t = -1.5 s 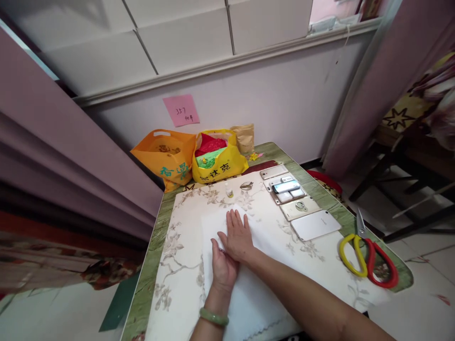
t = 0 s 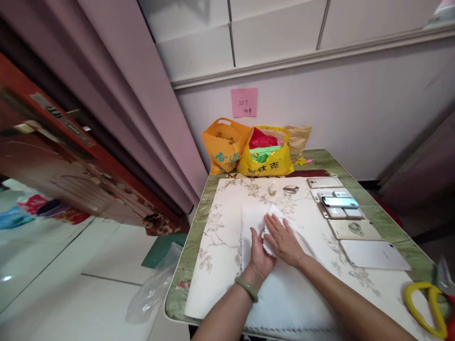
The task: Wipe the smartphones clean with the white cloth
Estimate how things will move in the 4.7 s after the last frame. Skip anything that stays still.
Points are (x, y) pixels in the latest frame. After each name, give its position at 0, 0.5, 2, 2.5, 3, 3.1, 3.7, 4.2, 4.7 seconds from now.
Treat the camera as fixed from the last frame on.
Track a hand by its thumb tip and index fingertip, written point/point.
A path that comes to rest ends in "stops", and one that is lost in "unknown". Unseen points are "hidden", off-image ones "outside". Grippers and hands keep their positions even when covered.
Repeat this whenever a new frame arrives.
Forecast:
white cloth: (297, 267) (299, 258) (323, 263) (298, 265) (300, 261) (297, 264) (310, 261) (311, 258) (306, 263)
small white smartphone: (266, 242) hidden (279, 233) (273, 241) (267, 237) (272, 239) (281, 230) (280, 236) (279, 241)
left hand: (255, 226)/(272, 221) (262, 228)/(272, 223) (270, 229)/(276, 224) (260, 225)/(276, 221) (256, 224)/(274, 220) (257, 223)/(274, 219) (284, 242)/(282, 225) (282, 250)/(272, 238) (287, 256)/(274, 245)
right hand: (266, 236)/(265, 218) (266, 243)/(264, 224) (299, 210)/(299, 210) (270, 220)/(277, 206) (262, 227)/(260, 215) (266, 221)/(266, 209) (307, 202)/(298, 202) (270, 235)/(264, 225) (278, 216)/(278, 202)

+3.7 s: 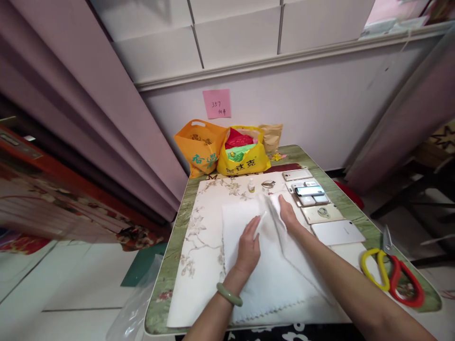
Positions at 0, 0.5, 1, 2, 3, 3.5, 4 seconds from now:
small white smartphone: (259, 225) (259, 231) (258, 236) (257, 244) (254, 243) (257, 232) (257, 231)
left hand: (261, 237)/(259, 221) (262, 245)/(252, 234) (267, 250)/(254, 241) (249, 249)/(247, 233) (250, 249)/(249, 235) (257, 247)/(248, 236) (258, 247)/(248, 236)
right hand: (281, 196)/(274, 197) (250, 232)/(244, 223) (257, 213)/(257, 200) (254, 219)/(253, 212) (250, 232)/(252, 216) (264, 206)/(270, 195) (268, 219)/(267, 219)

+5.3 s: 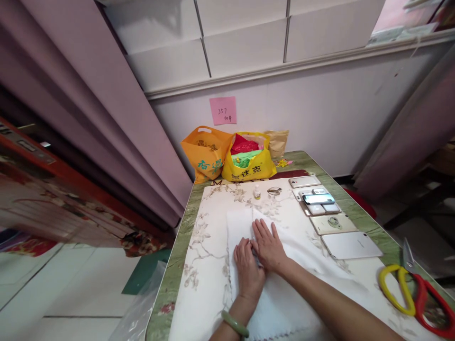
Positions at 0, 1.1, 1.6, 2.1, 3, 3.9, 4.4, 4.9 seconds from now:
white cloth: (293, 256) (293, 266) (295, 259) (291, 266) (302, 274) (288, 259) (292, 262) (289, 265)
small white smartphone: (258, 256) (265, 244) (262, 249) (263, 246) (252, 229) (254, 240) (255, 246) (261, 255)
left hand: (255, 261)/(254, 243) (265, 258)/(256, 245) (264, 261)/(258, 247) (266, 258)/(256, 245) (237, 233)/(251, 233) (250, 233)/(263, 227) (252, 238)/(263, 236) (253, 233)/(265, 226)
right hand: (253, 240)/(253, 223) (274, 229)/(273, 229) (255, 232)/(256, 217) (270, 230)/(273, 225) (298, 224)/(295, 223) (250, 247)/(248, 228) (258, 262)/(255, 239) (251, 234)/(251, 216)

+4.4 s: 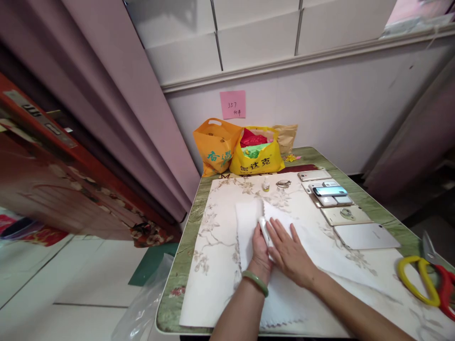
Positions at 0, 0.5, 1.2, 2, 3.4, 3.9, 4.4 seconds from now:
white cloth: (304, 246) (300, 251) (305, 248) (302, 260) (304, 262) (307, 253) (307, 254)
small white smartphone: (264, 232) (271, 240) (272, 238) (273, 235) (278, 235) (275, 240) (273, 245)
left hand: (262, 224)/(273, 223) (263, 220)/(275, 214) (262, 228)/(268, 222) (264, 220)/(273, 217) (271, 223)/(277, 221) unknown
right hand: (269, 247)/(265, 225) (260, 221)/(261, 204) (258, 239)/(250, 221) (273, 230)/(277, 208) (288, 221)/(283, 211) (280, 235)/(272, 222) (269, 221)/(271, 206)

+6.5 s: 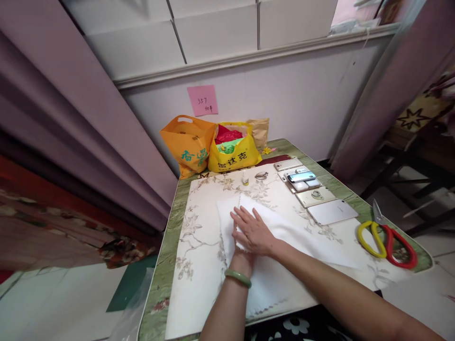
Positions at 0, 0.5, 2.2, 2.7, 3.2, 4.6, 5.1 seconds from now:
white cloth: (284, 237) (289, 233) (274, 239) (275, 235) (285, 240) (285, 231) (285, 232)
small white smartphone: hidden (250, 233) hidden hidden hidden (265, 212) (266, 206)
right hand: (234, 236)/(230, 216) (245, 222)/(243, 205) (255, 206)/(252, 200) (238, 245)/(231, 223) (243, 239)/(236, 219) (275, 189)/(260, 185) (267, 194)/(259, 191)

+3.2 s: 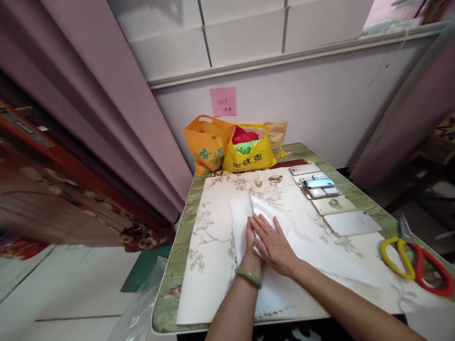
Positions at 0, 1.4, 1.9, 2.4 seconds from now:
white cloth: (300, 244) (300, 235) (299, 236) (298, 240)
small white smartphone: hidden (280, 213) (281, 208) (258, 208)
right hand: (255, 238)/(250, 218) (291, 191)/(275, 187) (283, 196)/(274, 193) (270, 206)/(265, 201)

